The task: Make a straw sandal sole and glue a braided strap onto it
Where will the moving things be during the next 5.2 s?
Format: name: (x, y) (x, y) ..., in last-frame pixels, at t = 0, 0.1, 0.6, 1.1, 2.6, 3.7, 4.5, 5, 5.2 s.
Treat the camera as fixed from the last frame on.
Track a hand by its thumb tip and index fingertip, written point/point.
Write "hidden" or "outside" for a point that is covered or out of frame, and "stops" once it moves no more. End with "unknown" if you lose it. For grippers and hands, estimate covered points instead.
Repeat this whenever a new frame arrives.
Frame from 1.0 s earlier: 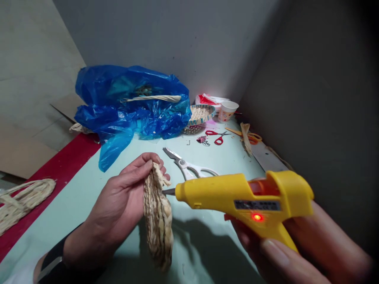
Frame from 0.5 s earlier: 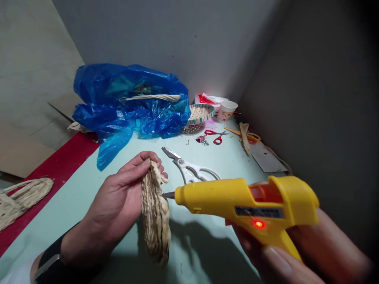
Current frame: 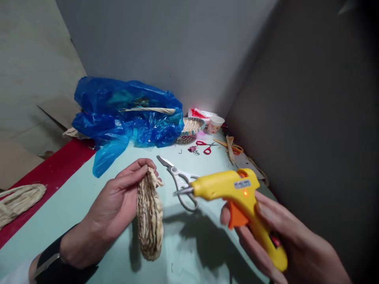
yellow hot glue gun: (238, 192) (251, 182) (245, 191) (241, 195) stops
plain woven straw sole: (150, 215) (149, 214) (152, 223) (159, 232) (164, 228) (158, 225) (166, 209) (157, 181) (156, 184)
left hand: (148, 170)/(151, 164) (149, 171)/(150, 163) (156, 174)/(157, 171) (165, 184)/(167, 181) (172, 189)/(172, 190) (163, 183)/(162, 183) (149, 181)/(143, 183) (145, 168)/(147, 172) (149, 172)/(149, 174)
right hand: (254, 203)/(241, 194) (257, 199)/(246, 193) (246, 197)/(243, 204) (212, 231)/(190, 201) (184, 224)/(168, 201) (177, 231)/(161, 207) (183, 221)/(176, 167) (166, 176)/(173, 141) (167, 175)/(170, 154)

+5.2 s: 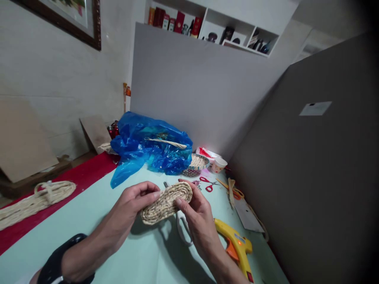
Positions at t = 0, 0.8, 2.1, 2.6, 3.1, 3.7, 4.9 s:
plain woven straw sole: (166, 203) (169, 207) (177, 211) (177, 212) (178, 208) (178, 209) (179, 216)
left hand: (165, 191)/(163, 194) (163, 201)/(170, 204) (161, 190)/(161, 191) (170, 201)/(167, 202) (165, 195)/(163, 194) (168, 198)/(161, 204) (161, 193)/(159, 203)
right hand: (177, 197)/(180, 182) (173, 201)/(180, 189) (187, 196)/(189, 183) (186, 199)/(188, 183) (187, 198)/(191, 182) (186, 197)/(190, 183) (185, 196)/(187, 187)

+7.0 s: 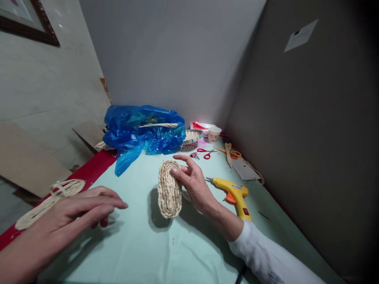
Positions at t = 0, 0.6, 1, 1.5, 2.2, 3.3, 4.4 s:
plain woven straw sole: (170, 189) (167, 199) (163, 208) (165, 204) (162, 208) (165, 206) (140, 172)
left hand: (117, 203)/(119, 209) (155, 197)/(154, 196) (160, 212)/(155, 193) (158, 203)/(156, 191) (162, 204)/(152, 193) (148, 201)/(149, 214) (148, 175)/(148, 172)
right hand: (170, 168)/(174, 159) (173, 174)/(178, 167) (167, 182)/(165, 176) (169, 183)/(166, 176) (168, 188)/(163, 185) (169, 176)/(163, 175) (156, 189)/(155, 165)

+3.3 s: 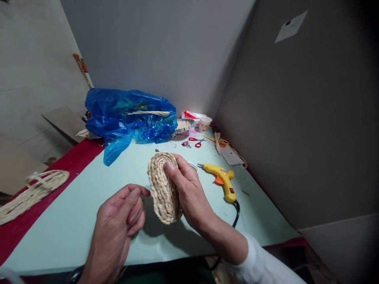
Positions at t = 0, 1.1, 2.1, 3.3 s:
plain woven straw sole: (164, 188) (135, 158) (137, 161) (138, 184)
left hand: (145, 185)/(147, 197) (144, 161)/(143, 158) (152, 164)/(147, 161) (127, 153)/(136, 159)
right hand: (167, 160)/(160, 160) (152, 174)/(150, 151) (148, 175)/(150, 159) (134, 202)/(138, 176)

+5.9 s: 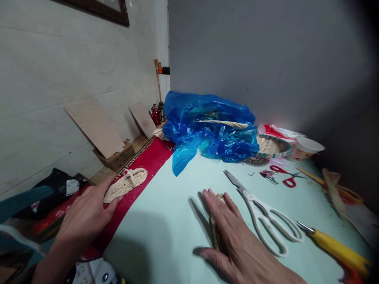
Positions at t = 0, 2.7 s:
plain woven straw sole: (217, 225) (227, 256)
woven straw sandal with strap: (123, 186) (184, 242)

